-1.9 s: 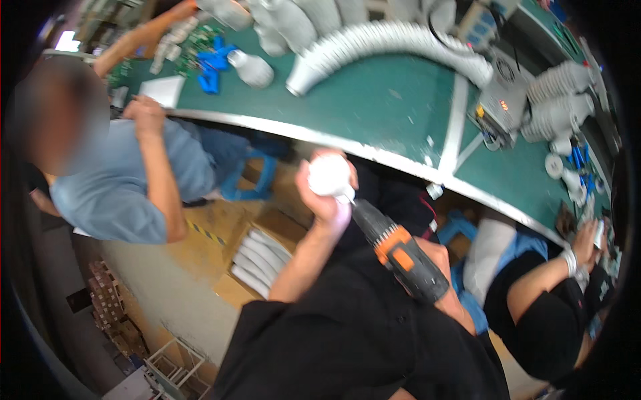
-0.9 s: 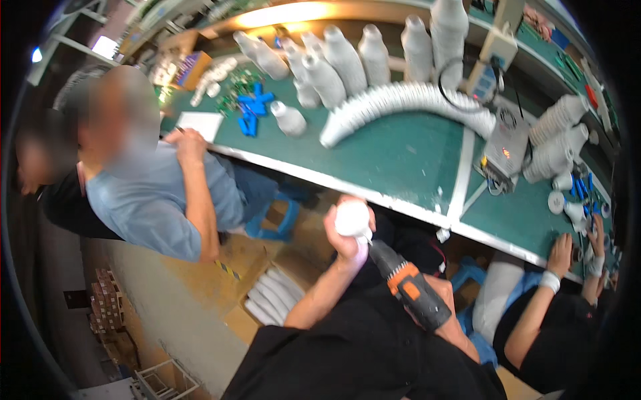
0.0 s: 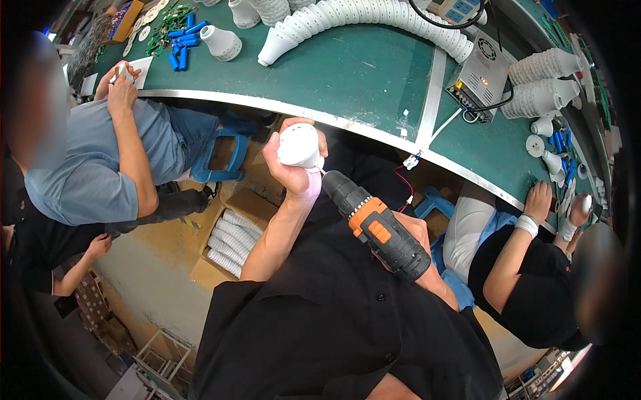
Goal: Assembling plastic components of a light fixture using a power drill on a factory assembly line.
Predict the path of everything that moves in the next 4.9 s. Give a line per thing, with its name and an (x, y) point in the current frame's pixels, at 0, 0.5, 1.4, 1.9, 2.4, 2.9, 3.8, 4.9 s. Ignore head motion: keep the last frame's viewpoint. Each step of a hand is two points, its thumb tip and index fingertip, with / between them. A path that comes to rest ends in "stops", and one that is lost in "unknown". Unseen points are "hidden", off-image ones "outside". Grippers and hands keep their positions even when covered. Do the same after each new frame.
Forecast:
black and orange cordless drill: (378, 226) (379, 225) (377, 225) (375, 226) (376, 225) (377, 226) (378, 228) (394, 220)
white plastic bulb housing: (301, 147) (304, 146) (302, 148) (302, 151) (306, 152) (307, 152) (301, 148) (196, 60)
left hand: (272, 133)/(311, 122) (276, 133)/(316, 123) (276, 135)/(315, 123) (277, 138)/(316, 126) (280, 138)/(321, 128) (281, 138)/(320, 128) (274, 134)/(314, 123) (170, 51)/(198, 52)
right hand: (375, 240)/(378, 227) (375, 238)/(376, 226) (375, 239)/(377, 227) (374, 239)/(376, 226) (374, 239)/(377, 225) (376, 240)/(379, 227) (376, 242)/(379, 226) (387, 233)/(392, 227)

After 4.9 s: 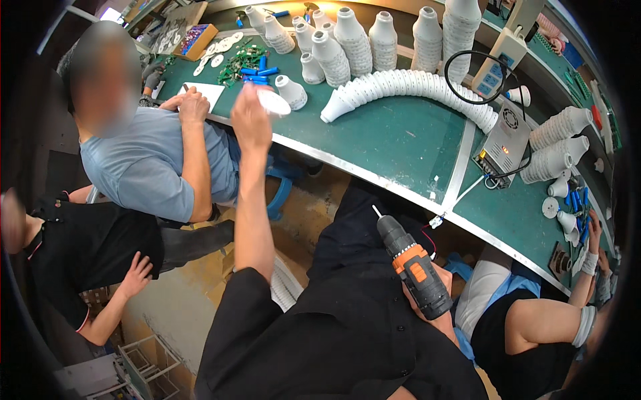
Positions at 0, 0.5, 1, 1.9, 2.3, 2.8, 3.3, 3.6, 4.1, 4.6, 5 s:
black and orange cordless drill: (416, 268) (416, 263) (412, 257) (408, 255) (385, 280) (384, 278) (389, 272) (391, 274) (388, 276) (384, 273) (372, 269)
white plastic bulb housing: (272, 103) (289, 89) stops
white plastic bulb housing: (332, 111) (332, 111) (341, 101) (310, 180) (319, 200) (321, 203) (326, 200) (326, 199) (323, 204) (350, 210) (403, 221)
left hand: (252, 88)/(273, 96) (297, 76)/(290, 79) (358, 110)/(337, 87) (288, 153)/(325, 156) (294, 177)/(332, 176) (291, 185)/(331, 179) (296, 183)/(336, 177) (302, 185)/(338, 177) (297, 190)/(333, 183) (270, 91)/(307, 73) (425, 149)/(499, 181)
right hand: (407, 279)/(412, 273) (409, 274)/(414, 269) (406, 272)/(411, 268) (399, 275)/(405, 263) (383, 292)/(387, 282) (383, 290)/(388, 276) (386, 285)/(390, 272) (387, 288)/(392, 275) (384, 289)/(387, 277) (385, 289)/(389, 276) (380, 288)/(387, 279)

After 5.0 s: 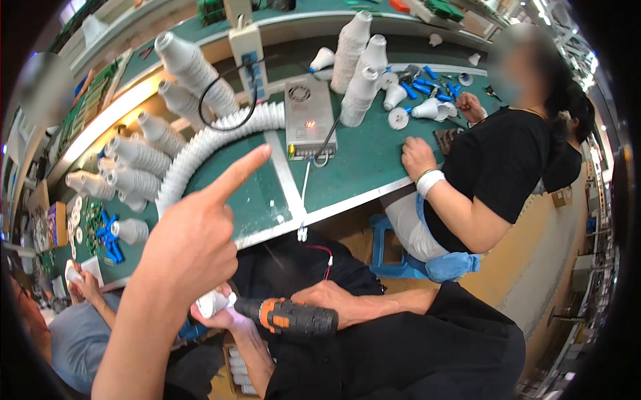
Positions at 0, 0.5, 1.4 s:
left hand: (207, 224)/(283, 185) (195, 236)/(270, 190) (192, 309)/(205, 283)

